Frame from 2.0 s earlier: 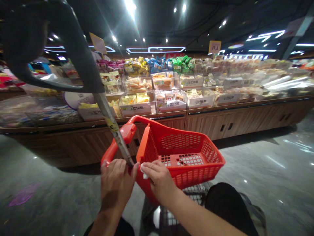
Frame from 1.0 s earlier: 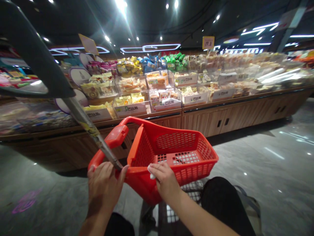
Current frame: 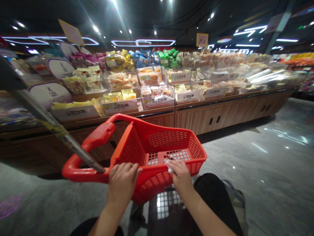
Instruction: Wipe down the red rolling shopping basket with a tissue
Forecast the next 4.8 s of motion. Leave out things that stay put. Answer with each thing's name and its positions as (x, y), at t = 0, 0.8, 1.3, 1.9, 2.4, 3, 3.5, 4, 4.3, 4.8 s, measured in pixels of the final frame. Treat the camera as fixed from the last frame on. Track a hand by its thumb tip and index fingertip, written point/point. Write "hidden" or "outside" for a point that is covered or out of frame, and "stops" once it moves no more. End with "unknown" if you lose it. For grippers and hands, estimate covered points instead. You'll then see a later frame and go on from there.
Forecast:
red rolling shopping basket: (150, 155) (148, 155) (148, 153) (148, 153) (145, 153) (142, 156) (139, 156) (136, 156) (135, 157) (132, 158)
white tissue: (169, 168) (164, 169) (160, 173) (169, 170) (178, 170) (184, 170) (189, 170) (192, 169) (188, 174) (191, 173)
left hand: (140, 168)/(138, 167) (138, 171)/(136, 168) (137, 171)/(135, 169) (154, 171)/(152, 162) (156, 169)/(156, 168) (152, 171)/(150, 169) (147, 173)/(146, 171) (142, 176)/(142, 174) (139, 178)/(139, 175) (133, 182)/(133, 178)
right hand: (173, 168)/(164, 162) (170, 173)/(159, 166) (165, 173)/(154, 169) (175, 175)/(164, 166) (186, 173)/(175, 163) (191, 173)/(179, 164) (196, 173)/(184, 164) (199, 174)/(187, 165) (195, 177)/(184, 168) (198, 178)/(186, 170)

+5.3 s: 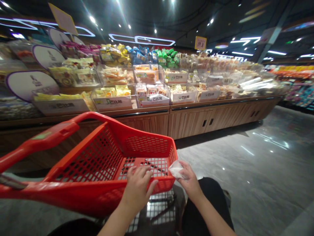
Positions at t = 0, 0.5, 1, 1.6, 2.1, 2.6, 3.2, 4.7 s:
red rolling shopping basket: (116, 160) (114, 161) (112, 162) (112, 164) (112, 165) (115, 165) (117, 167) (123, 171)
white tissue: (176, 170) (175, 171) (174, 167) (174, 179) (175, 180) (176, 181) (180, 171) (182, 177)
left hand: (155, 178)/(155, 175) (165, 179)/(163, 183) (164, 183)/(162, 186) (163, 186)/(161, 191) (163, 189)/(162, 194) (164, 193)/(162, 198) (166, 203)/(160, 206) (165, 226)/(154, 225)
right hand: (176, 175)/(175, 176) (179, 173)/(173, 165) (176, 169)/(174, 172) (175, 179)/(174, 183) (174, 179)/(176, 184) (177, 181)/(177, 186) (182, 172)/(180, 172) (186, 180)/(179, 180)

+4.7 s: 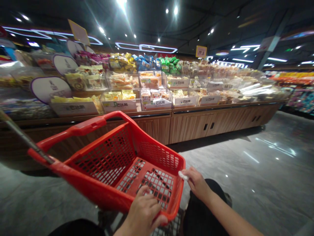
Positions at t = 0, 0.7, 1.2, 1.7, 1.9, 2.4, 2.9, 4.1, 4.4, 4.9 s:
red rolling shopping basket: (130, 167) (131, 166) (130, 163) (134, 163) (137, 160) (134, 157) (136, 157) (134, 159) stops
white tissue: (183, 175) (183, 179) (177, 172) (178, 178) (177, 180) (169, 185) (177, 176) (172, 186) (177, 176) (170, 186)
left hand: (168, 217)/(158, 216) (165, 220)/(155, 221) (162, 206)/(154, 207) (159, 213)/(149, 213) (155, 214)/(145, 211) (160, 199)/(159, 206) (162, 202)/(159, 209) (155, 209)/(151, 217) (153, 209)/(149, 217) (142, 216)/(139, 221)
right hand: (187, 178)/(181, 177) (189, 185)/(181, 179) (181, 172)/(174, 172) (182, 179)/(175, 180) (181, 181)/(174, 180) (174, 186)/(167, 180) (181, 181)/(173, 174) (179, 190)/(171, 184) (183, 181)/(174, 174) (177, 189)/(168, 185)

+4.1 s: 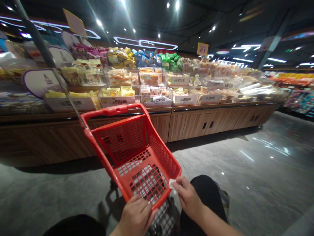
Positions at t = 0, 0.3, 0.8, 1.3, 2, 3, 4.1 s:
red rolling shopping basket: (133, 157) (134, 158) (133, 159) (129, 162) (132, 164) (136, 161) (136, 157)
white tissue: (172, 184) (177, 175) (170, 185) (173, 173) (169, 199) (163, 193) (156, 185)
left hand: (155, 207)/(150, 216) (152, 208)/(148, 216) (141, 214)/(138, 220) (158, 197)/(155, 189) (157, 203)/(154, 210) (151, 206)/(145, 212) (159, 198)/(156, 199)
right hand: (178, 188)/(170, 183) (183, 179)/(174, 173) (176, 188)/(168, 184) (178, 176)/(171, 171) (175, 201)/(166, 201) (172, 198)/(162, 196) (162, 190)/(153, 186)

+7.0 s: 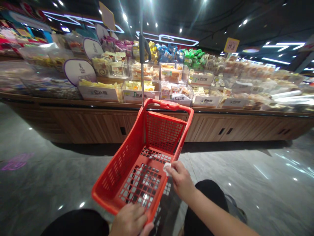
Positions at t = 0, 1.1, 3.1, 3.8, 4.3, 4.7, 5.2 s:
white tissue: (167, 168) (167, 166) (171, 164) (172, 163) (171, 164) (182, 154) (180, 156)
right hand: (172, 174)/(163, 168) (173, 171)/(165, 166) (176, 171)/(166, 163) (177, 169)/(168, 160) (178, 167)/(169, 159) (186, 160)/(178, 150) (186, 162)/(178, 151)

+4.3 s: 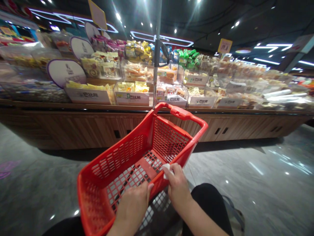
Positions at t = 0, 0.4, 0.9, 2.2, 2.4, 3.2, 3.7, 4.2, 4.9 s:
red rolling shopping basket: (139, 166) (139, 165) (137, 167) (131, 166) (130, 164) (130, 165) (129, 164) (128, 163) (128, 160)
white tissue: (166, 170) (177, 159) (175, 161) (177, 161) (185, 155) (193, 157) (198, 155) (197, 155) (201, 156)
left hand: (149, 185)/(145, 193) (144, 185)/(141, 193) (140, 185)/(137, 192) (151, 171)/(146, 172) (153, 169)/(147, 175) (148, 174)/(142, 179) (142, 174)/(137, 179) (140, 175)/(135, 180) (136, 173)/(132, 173)
right hand: (173, 173)/(163, 165) (182, 165)/(174, 154) (182, 167)/(173, 156) (182, 168)/(173, 156) (190, 161)/(182, 149) (198, 163)/(189, 151) (201, 161)/(192, 150) (200, 160)/(191, 150) (204, 156)/(197, 154)

